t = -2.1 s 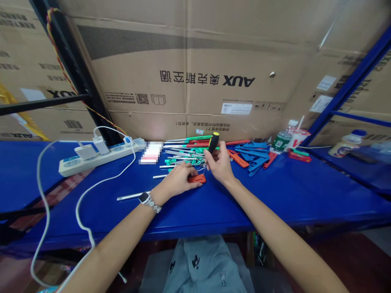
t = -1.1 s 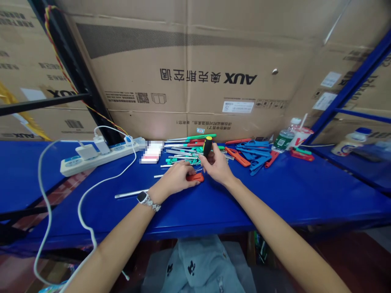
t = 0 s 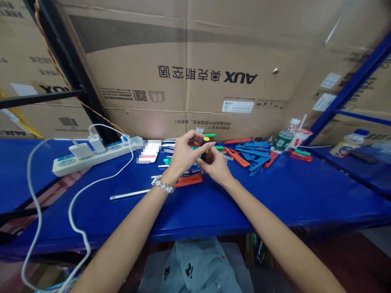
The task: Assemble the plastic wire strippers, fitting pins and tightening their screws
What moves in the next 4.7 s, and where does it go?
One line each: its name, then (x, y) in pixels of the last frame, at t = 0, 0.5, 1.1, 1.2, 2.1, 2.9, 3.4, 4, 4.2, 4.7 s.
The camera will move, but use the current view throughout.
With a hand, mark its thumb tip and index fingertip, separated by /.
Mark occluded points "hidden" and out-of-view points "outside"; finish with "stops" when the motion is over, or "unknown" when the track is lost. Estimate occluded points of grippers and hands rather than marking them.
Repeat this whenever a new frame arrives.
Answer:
left hand: (215, 142)/(206, 141) (214, 143)/(204, 138) (212, 138)/(208, 140) (209, 138)/(211, 142) (210, 139)/(213, 142) (197, 155)/(198, 152) (197, 183)/(197, 177) stops
right hand: (193, 158)/(196, 149) (194, 157)/(206, 159) (196, 156)/(205, 156) (197, 156)/(201, 157) (196, 157)/(198, 157) (196, 155)/(202, 156) (195, 157)/(198, 159) (195, 157)/(201, 159) (189, 158)/(200, 158) (195, 161)/(201, 161)

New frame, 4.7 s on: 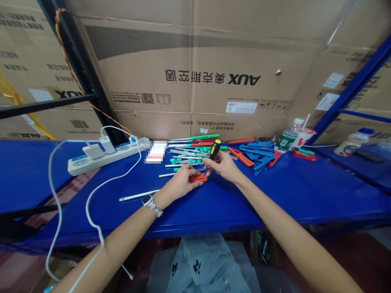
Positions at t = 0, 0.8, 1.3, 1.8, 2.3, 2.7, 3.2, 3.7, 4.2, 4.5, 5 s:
black and yellow screwdriver: (213, 153) (209, 154) (221, 175) (229, 179) stops
assembled orange tool with metal tube: (190, 180) (191, 180) (191, 181) (194, 179) (200, 134) (202, 134) (195, 136) stops
orange plastic handle shell half: (244, 160) (244, 160) (244, 160) (244, 160) (244, 160) (244, 160) (244, 160) (239, 154) (239, 152) (229, 154) (198, 184)
orange plastic handle shell half: (241, 155) (241, 155) (241, 155) (241, 155) (241, 155) (241, 155) (241, 155) (239, 150) (239, 149) (231, 150) (200, 180)
left hand: (204, 181)/(203, 178) (203, 182)/(203, 177) (204, 186)/(201, 174) (194, 183)/(195, 174) (194, 137)/(198, 133) (195, 135)/(197, 134) (202, 158)/(204, 157) (228, 159)/(227, 159) (228, 152)/(228, 152) (221, 158)/(222, 146) (196, 193)/(197, 181)
right hand: (202, 160)/(207, 161) (197, 160)/(204, 159) (212, 176)/(226, 183) (209, 181)/(209, 167) (211, 138)/(208, 133) (211, 135)/(208, 132) (214, 162)/(215, 160) (240, 158)/(239, 155) (242, 154)/(243, 150) (234, 158)/(231, 152) (201, 189)/(197, 181)

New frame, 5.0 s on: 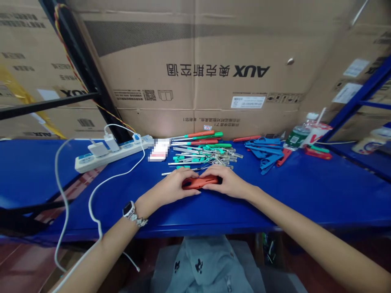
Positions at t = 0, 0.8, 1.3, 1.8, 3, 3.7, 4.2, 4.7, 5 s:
orange plastic handle shell half: (202, 179) (196, 179) (201, 136) (201, 134) hidden hidden hidden hidden hidden
left hand: (198, 192)/(200, 180) (197, 186)/(199, 178) (192, 140)/(196, 139) (192, 137)/(194, 134) (194, 178)/(200, 179) (192, 152)/(196, 152) (193, 149)/(195, 150) (199, 142)/(201, 140) (190, 156)/(194, 152)
right hand: (203, 188)/(199, 180) (207, 184)/(201, 182) (208, 140)/(206, 138) (212, 137)/(209, 135) (212, 142)/(211, 141) (214, 152)/(214, 151) (217, 155)/(217, 153) (216, 153)/(216, 153) (216, 158)/(211, 155)

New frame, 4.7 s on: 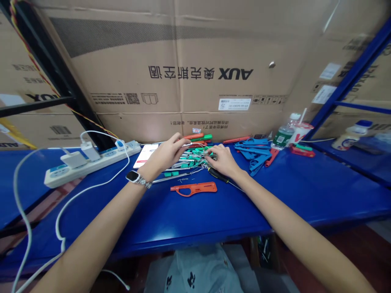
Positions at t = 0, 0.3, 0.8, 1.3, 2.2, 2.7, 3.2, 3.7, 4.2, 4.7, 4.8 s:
metal tube insert with thin white lead: (195, 148) (192, 157) (190, 177) (189, 181) (189, 181) (189, 182) (189, 182) (189, 180) (189, 180) stops
small metal part with thin wire: hidden hidden hidden hidden hidden hidden (209, 158) (204, 146) (204, 164) (200, 173) (199, 174)
left hand: (186, 147)/(190, 144) (178, 163)/(182, 157) (184, 178)/(183, 182) (180, 182)/(176, 189) (187, 190)/(179, 186) (189, 192)/(185, 184) (189, 191)/(185, 182) (188, 186)/(183, 181) (182, 181)/(184, 181) stops
right hand: (206, 157)/(206, 157) (205, 163)/(201, 159) (202, 177)/(210, 187) (200, 178)/(204, 186) (197, 179)/(202, 183) (196, 180)/(202, 184) (208, 159)/(207, 160) (205, 149)/(206, 151) (206, 162)/(206, 164) (201, 174)/(203, 176) (201, 174)/(202, 177)

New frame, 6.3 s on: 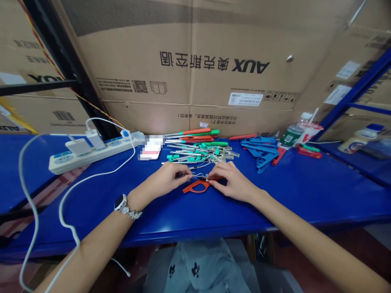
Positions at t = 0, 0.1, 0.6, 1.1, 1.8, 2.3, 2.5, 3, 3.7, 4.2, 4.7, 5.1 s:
orange plastic handle shell half: (201, 184) (201, 184) (203, 182) (204, 178) (202, 177) (202, 173) (202, 172) (201, 172) (200, 175) stops
left hand: (193, 176)/(192, 181) (193, 176)/(192, 181) (199, 183)/(199, 181) (200, 176)/(203, 180) (199, 173)/(200, 176) (199, 178)/(201, 174) (198, 178)/(199, 171) (196, 176)/(199, 172) (196, 182)/(199, 176) stops
right hand: (210, 181)/(209, 181) (210, 181)/(208, 180) (209, 181)/(205, 181) (210, 182)/(207, 175) (208, 178)/(202, 177) (207, 182)/(199, 174) (206, 182)/(199, 175) (204, 183)/(201, 173) (206, 183)/(199, 176) (200, 196)/(196, 174) (201, 194)/(197, 174) (204, 191)/(200, 173)

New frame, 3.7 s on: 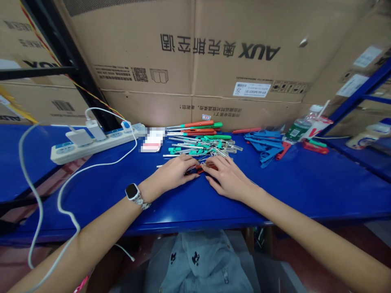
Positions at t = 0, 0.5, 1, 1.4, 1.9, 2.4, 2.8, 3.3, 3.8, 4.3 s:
orange plastic handle shell half: (202, 168) (200, 167) (201, 168) (203, 168) (203, 167) (204, 168) (197, 168) (196, 167) (192, 168) (193, 168)
metal tube insert with thin white lead: hidden hidden hidden hidden hidden hidden (193, 165) (189, 165) (183, 169) (182, 166)
left hand: (198, 174)/(200, 169) (199, 173)/(201, 170) (200, 175)/(201, 170) (199, 175)/(201, 171) (199, 173)/(202, 174) (199, 172)/(202, 171) (189, 165)/(192, 164) (179, 172)/(188, 166) (176, 173)/(187, 168) (180, 167)/(187, 169)
right hand: (207, 176)/(200, 168) (202, 189)/(198, 167) (202, 186)/(198, 167) (206, 183)/(201, 166) (210, 173)/(202, 165) (206, 182)/(203, 163) (207, 176)/(201, 165) (201, 167)/(201, 166) (192, 168)/(187, 167) (193, 167)/(186, 167)

